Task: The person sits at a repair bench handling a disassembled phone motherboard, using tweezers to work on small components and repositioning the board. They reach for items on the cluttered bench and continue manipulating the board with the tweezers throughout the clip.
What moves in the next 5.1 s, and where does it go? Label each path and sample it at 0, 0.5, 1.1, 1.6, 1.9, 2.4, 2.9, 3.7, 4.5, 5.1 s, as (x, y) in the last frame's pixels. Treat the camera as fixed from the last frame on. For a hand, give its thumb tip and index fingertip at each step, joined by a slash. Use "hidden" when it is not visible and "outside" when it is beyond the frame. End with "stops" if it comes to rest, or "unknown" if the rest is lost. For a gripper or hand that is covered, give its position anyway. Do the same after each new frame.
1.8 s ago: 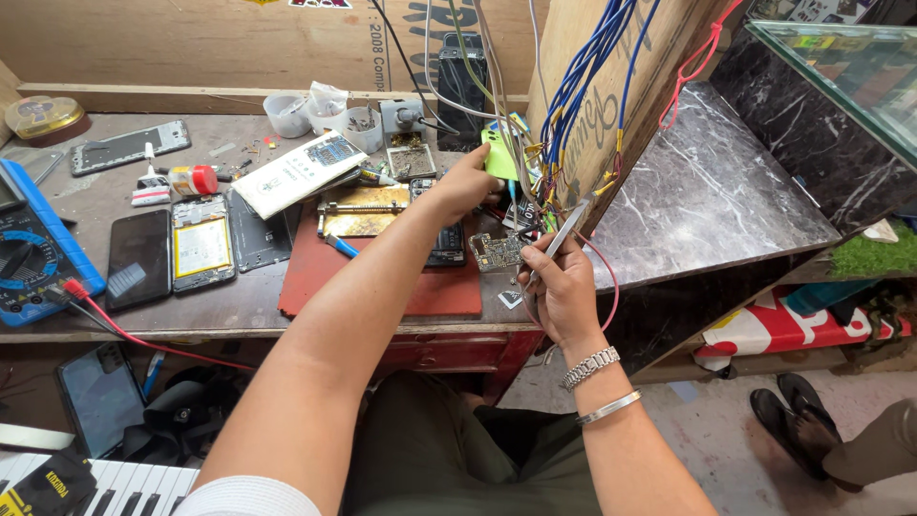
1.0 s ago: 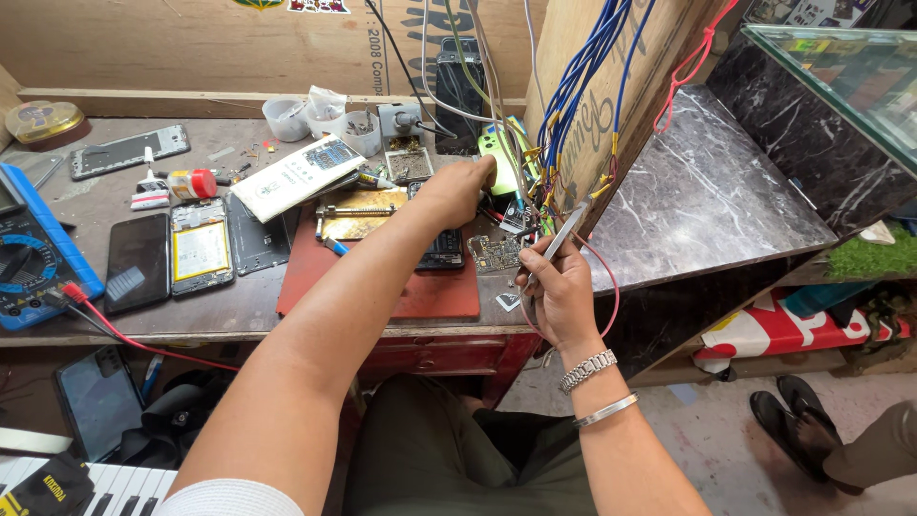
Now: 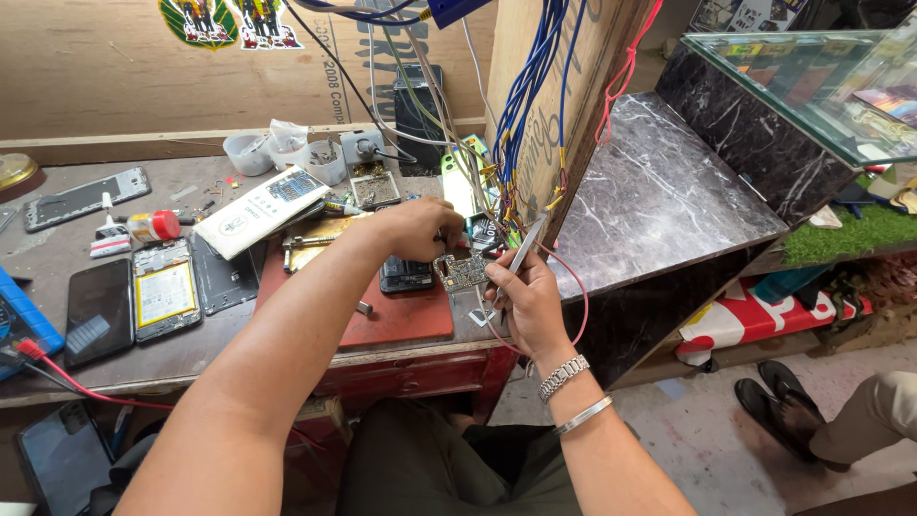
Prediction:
phone motherboard: (464, 271) (463, 275) (469, 278) (471, 277) (466, 280) (462, 286) (458, 294) (433, 282) stops
metal tweezers: (526, 248) (525, 252) (527, 253) (527, 253) (524, 252) (522, 261) (524, 268) (503, 261) stops
thin silver screwdriver: hidden hidden hidden hidden (403, 249) (401, 336) (415, 336) (385, 313) stops
left hand: (439, 249)/(451, 245) (431, 264)/(460, 264) (446, 270)/(456, 265) (445, 261)/(453, 252) (416, 243)/(414, 233) (420, 295)/(423, 280) (454, 312)/(442, 284) (417, 287)/(410, 261) (415, 284)/(407, 267) (416, 283)/(408, 269)
right hand: (494, 268)/(501, 263) (495, 272)/(501, 268) (498, 270)/(504, 265) (498, 268)/(505, 265) (496, 270)/(502, 267) (493, 278)/(499, 273) (493, 288)/(498, 282) (485, 274)/(487, 258) stops

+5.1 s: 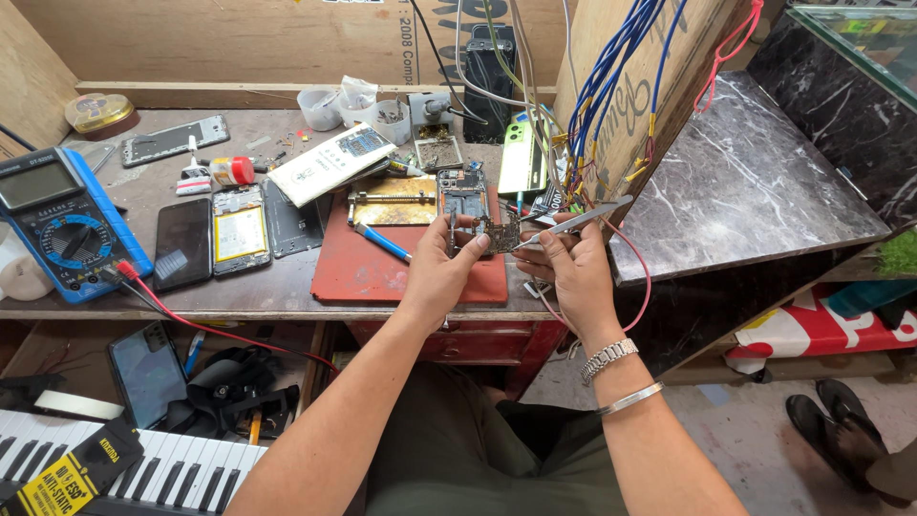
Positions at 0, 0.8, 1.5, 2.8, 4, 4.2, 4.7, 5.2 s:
phone motherboard: (500, 238) (504, 238) (507, 237) (521, 231) (520, 234) (520, 236) (523, 232) (527, 232)
metal tweezers: (575, 222) (578, 223) (579, 227) (595, 224) (595, 230) (594, 230) (603, 224) (602, 224)
thin silver screwdriver: (450, 265) (451, 265) (453, 265) (451, 270) (476, 326) (471, 328) hidden hidden
left hand: (485, 238)/(477, 224) (487, 243)/(479, 226) (487, 240)/(477, 235) (447, 231)/(469, 215) (490, 271)/(498, 248) (489, 270)/(497, 247) (495, 258)/(502, 240) (502, 249)/(505, 243)
right hand: (550, 233)/(558, 220) (542, 236)/(560, 219) (534, 244)/(567, 216) (545, 241)/(579, 216) (550, 245)/(580, 220) (550, 245)/(580, 222) (550, 242)/(573, 208) (556, 243)/(584, 218)

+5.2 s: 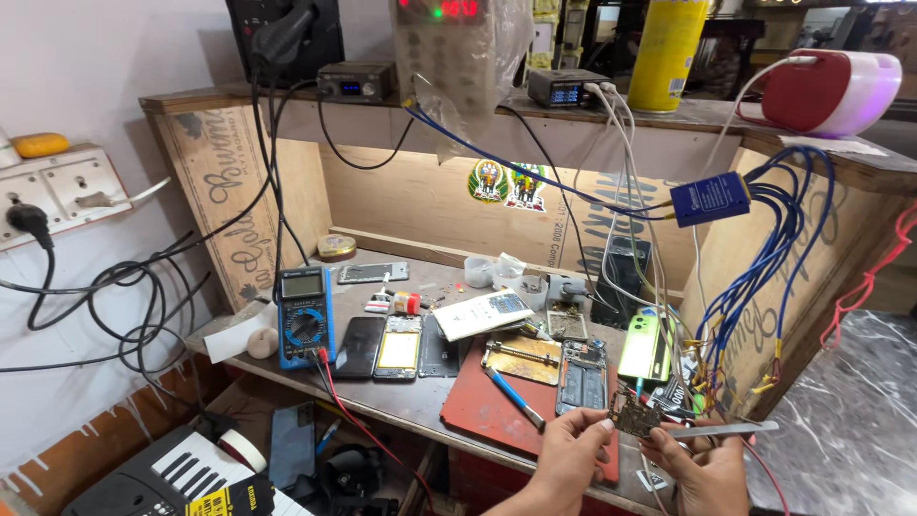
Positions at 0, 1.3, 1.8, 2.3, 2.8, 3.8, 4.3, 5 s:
phone motherboard: (635, 416) (631, 418) (628, 420) (620, 425) (615, 427) (602, 424) (610, 414) (613, 425)
metal tweezers: (716, 430) (715, 435) (713, 437) (701, 433) (699, 434) (684, 438) (680, 436) (686, 445)
thin silver screwdriver: hidden (580, 495) (576, 498) (570, 501) (570, 502) (563, 508) (541, 477) (506, 431)
left hand: (608, 424)/(611, 419) (599, 428)/(597, 419) (598, 431)/(595, 422) (610, 434)/(608, 428) (604, 431)/(602, 425) (591, 430)/(590, 428) (604, 427)/(599, 419) (599, 436)/(598, 426)
right hand: (664, 436)/(696, 419) (666, 439)/(697, 420) (663, 441)/(692, 422) (652, 441)/(678, 420) (661, 438)/(682, 420) (647, 444)/(667, 425) (641, 442)/(661, 429) (646, 451)/(665, 436)

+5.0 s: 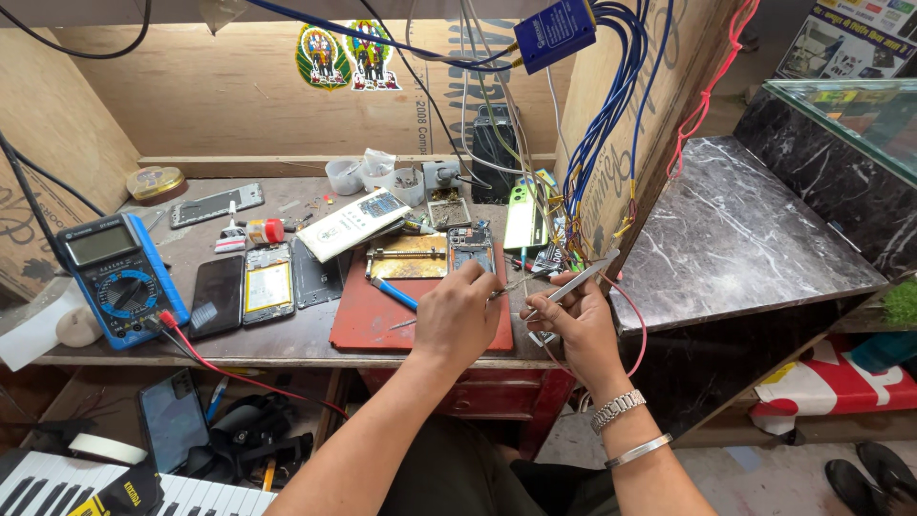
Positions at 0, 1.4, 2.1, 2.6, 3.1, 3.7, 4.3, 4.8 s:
phone motherboard: (510, 285) (488, 286) (470, 286) (490, 279) (494, 279) (495, 279) (493, 282) (495, 271)
metal tweezers: (575, 284) (562, 274) (554, 277) (556, 281) (558, 279) (558, 278) (554, 280) (555, 269)
left hand: (499, 299)/(496, 291) (485, 292)/(480, 286) (473, 298)/(470, 290) (483, 292)/(473, 282) (485, 288)/(476, 282) (484, 289)/(475, 283) (483, 290)/(475, 284) (483, 279)/(479, 273)
right hand: (542, 299)/(556, 281) (531, 290)/(546, 263) (520, 296)/(533, 275) (530, 289)/(545, 275) (529, 287)/(547, 269) (526, 287)/(546, 271) (525, 288)/(544, 273) (531, 278)/(546, 260)

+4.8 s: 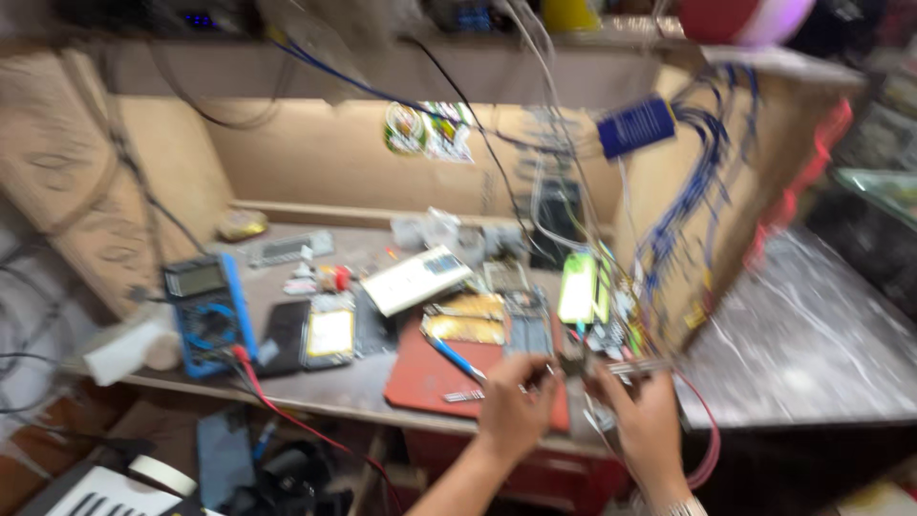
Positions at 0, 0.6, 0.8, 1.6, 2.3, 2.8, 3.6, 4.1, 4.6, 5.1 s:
left hand: (558, 373)/(553, 365) (556, 371)/(550, 364) (554, 372)/(547, 366) (543, 371)/(539, 365) stops

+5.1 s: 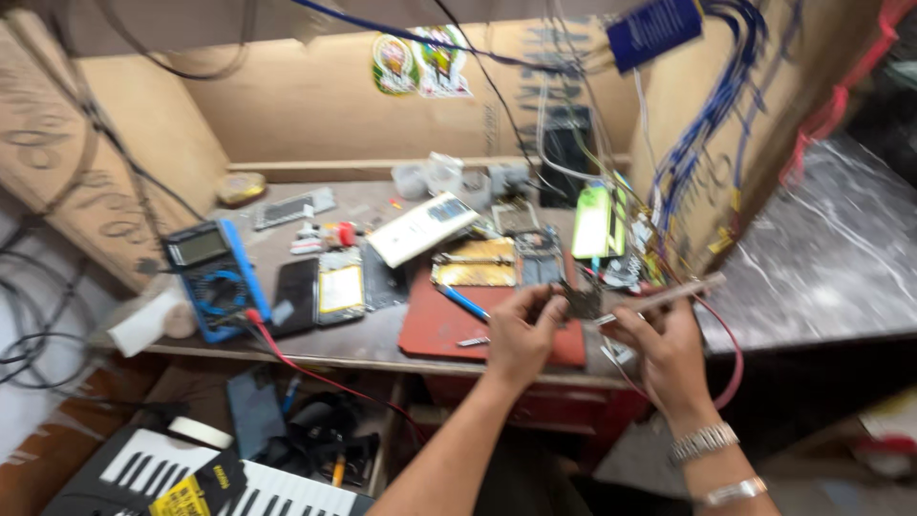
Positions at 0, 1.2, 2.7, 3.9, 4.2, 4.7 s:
metal tweezers: (659, 300) (661, 296) (664, 292) (658, 293) (656, 298) (625, 305)
left hand: (563, 302)/(560, 292) (568, 296)/(561, 272) (567, 291)/(563, 274) (569, 299)/(560, 295) (574, 302)/(559, 307) (569, 307)/(558, 307)
right hand: (627, 312)/(643, 288) (625, 305)/(645, 290) (631, 305)/(646, 286) (618, 310)/(639, 283) (607, 315)/(632, 300) (599, 319)/(611, 294)

